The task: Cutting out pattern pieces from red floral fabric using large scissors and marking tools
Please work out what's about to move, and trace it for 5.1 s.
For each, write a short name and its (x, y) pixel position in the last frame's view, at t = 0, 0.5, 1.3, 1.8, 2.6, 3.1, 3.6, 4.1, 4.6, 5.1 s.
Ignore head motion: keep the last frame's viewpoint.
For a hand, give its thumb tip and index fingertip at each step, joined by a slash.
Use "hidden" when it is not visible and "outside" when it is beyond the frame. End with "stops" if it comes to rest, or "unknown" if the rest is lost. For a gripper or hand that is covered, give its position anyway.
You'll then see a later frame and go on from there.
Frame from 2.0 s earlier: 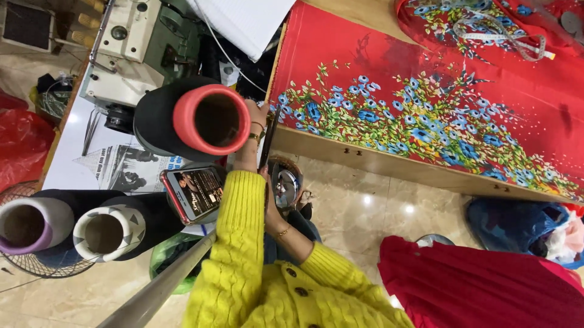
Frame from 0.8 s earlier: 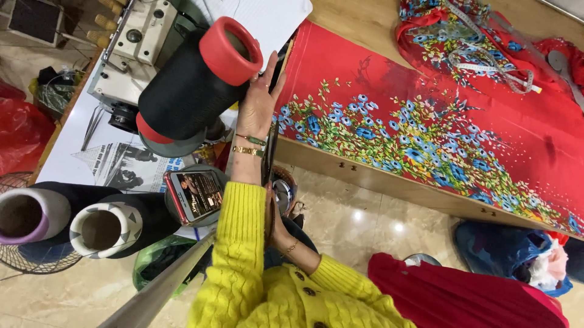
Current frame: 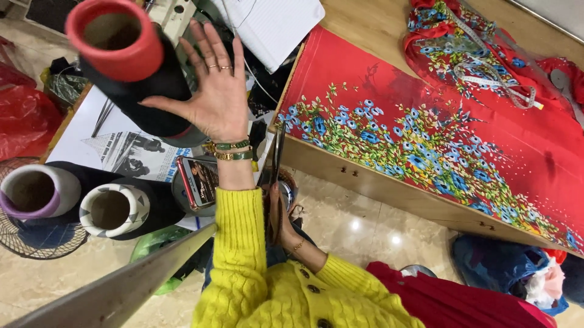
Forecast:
large black scissors: (276, 178) (285, 180) (352, 189) (470, 218) (504, 275) (526, 241) (578, 183) (580, 134) (567, 121) (568, 123)
black thread cone with red core: (137, 73) (133, 76) (146, 99) (146, 99) hidden hidden hidden hidden hidden hidden
left hand: (169, 99)/(212, 43) (156, 117)/(189, 55) (295, 157)/(292, 149) (410, 217)/(406, 211) (492, 242)/(514, 217) (510, 203)/(530, 176) (542, 198)/(543, 175) (575, 185)/(573, 160) (576, 185)/(576, 161) (575, 186)/(578, 164)
right hand: (275, 181)/(274, 181) (282, 186)/(283, 178) (362, 209)/(340, 209) (477, 240)/(462, 228) (513, 287)/(496, 274) (536, 244)/(530, 238) outside outside outside outside

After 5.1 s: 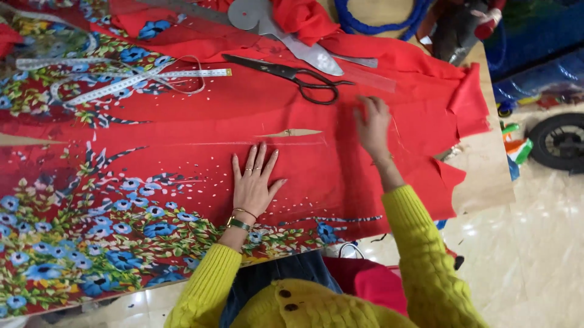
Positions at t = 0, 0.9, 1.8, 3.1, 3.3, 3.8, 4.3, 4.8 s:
red floral fabric pattern piece: (192, 200) (192, 200) (192, 200) (307, 187) (305, 185) stops
red floral fabric offcut: (242, 100) (242, 100) (272, 107) (275, 100) stops
left hand: (286, 180)/(277, 150) (320, 177)/(308, 148) (348, 143)/(343, 122) (357, 141)/(367, 131) (358, 142)/(368, 132) (357, 142)/(364, 134) stops
right hand: (355, 110)/(357, 96) (414, 134)/(414, 121) (415, 119)/(418, 102) (372, 153)/(379, 145) (370, 152)/(378, 144) (369, 151)/(376, 144) (369, 149)/(372, 144) (368, 149)/(371, 146)

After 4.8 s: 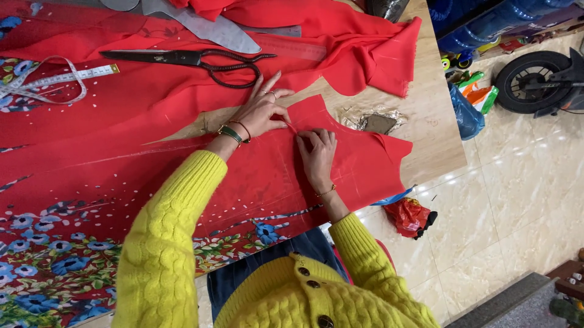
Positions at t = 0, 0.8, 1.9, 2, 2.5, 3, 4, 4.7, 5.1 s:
red floral fabric pattern piece: (230, 187) (229, 188) (229, 188) (228, 188) (204, 180) (200, 184) (206, 198) stops
left hand: (288, 127)/(291, 122) (283, 122)/(287, 116) (278, 121)/(280, 118) (276, 122)/(280, 118) (283, 149)/(289, 130) (291, 152)/(289, 130) (294, 152)/(293, 130) (298, 156)/(299, 135) (299, 159)/(300, 135)
right hand: (298, 138)/(301, 133) (296, 134)/(298, 130) (296, 139)/(295, 133) (296, 140)/(295, 134) (289, 149)/(293, 133) (292, 153)/(294, 134) (294, 154)/(295, 135) (309, 165)/(306, 144) (301, 95)/(300, 86)

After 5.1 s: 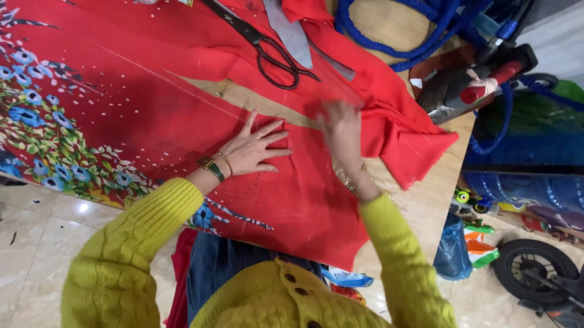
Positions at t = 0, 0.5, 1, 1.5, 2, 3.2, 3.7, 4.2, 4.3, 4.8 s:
long clear ruler: (327, 76) (327, 76) (327, 76) (327, 76) (299, 61) (376, 135) (400, 182) (396, 174) stops
white tailor's chalk: (416, 83) (416, 83) (390, 75) (360, 65) (331, 79) (463, 194) (491, 225) (484, 207) (482, 202) (486, 207)
right hand: (315, 119)/(320, 112) (314, 74)/(322, 58) (420, 76)/(416, 77) (362, 64)/(367, 62) (329, 77)/(333, 69) (465, 188)/(460, 188) (491, 219)/(486, 222) (481, 200)/(477, 204) stops

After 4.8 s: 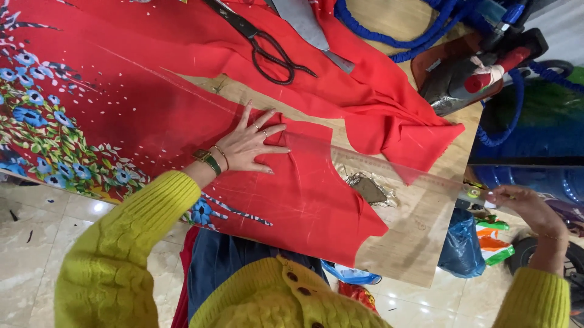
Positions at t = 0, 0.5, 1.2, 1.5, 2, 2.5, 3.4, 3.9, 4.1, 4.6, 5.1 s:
long clear ruler: (392, 169) (387, 169) (384, 172) (384, 171) (383, 171) (378, 171) (383, 171) (385, 170) (385, 170) (384, 171) (380, 170)
white tailor's chalk: (490, 204) (465, 196) (456, 197) (460, 195) (331, 163) (300, 163) (300, 164) (339, 170) (342, 172) (331, 172) (301, 164)
left hand: (272, 174)/(292, 150) (271, 177)/(292, 149) (273, 176)/(292, 146) (274, 176)/(292, 147) (274, 177)/(289, 148) (269, 147)/(275, 130) (278, 141)/(284, 133) (281, 148)/(284, 133) stops
right hand: (486, 197)/(485, 199) (463, 191)/(459, 186) (453, 190)/(453, 191) (457, 188)/(461, 186) (331, 167)/(328, 159) (297, 165)/(299, 160) (296, 167)/(299, 163) (335, 171)/(339, 169) (339, 173)/(342, 171) (327, 173)/(330, 171) (296, 166)/(300, 163)

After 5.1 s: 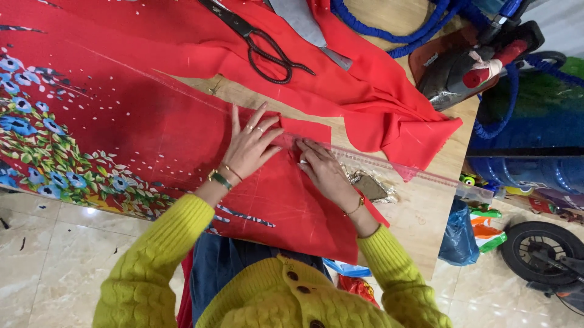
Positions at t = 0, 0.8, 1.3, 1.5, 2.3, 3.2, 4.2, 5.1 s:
white tailor's chalk: (303, 163) (288, 127) (281, 127) (301, 135) (307, 134) (331, 154) (333, 153) (341, 153)
left hand: (282, 149)/(282, 131) (304, 173)/(297, 144) (309, 176)/(300, 147) (310, 177)/(301, 147) (321, 179)/(314, 149) (313, 170)/(299, 142) (293, 151)/(284, 124) (293, 154)/(283, 123)
right hand: (298, 166)/(301, 162) (288, 129)/(286, 123) (280, 131)/(277, 123) (301, 136)/(300, 131) (306, 136)/(303, 133) (332, 156)/(331, 148) (331, 156)/(331, 148) (339, 159)/(338, 151)

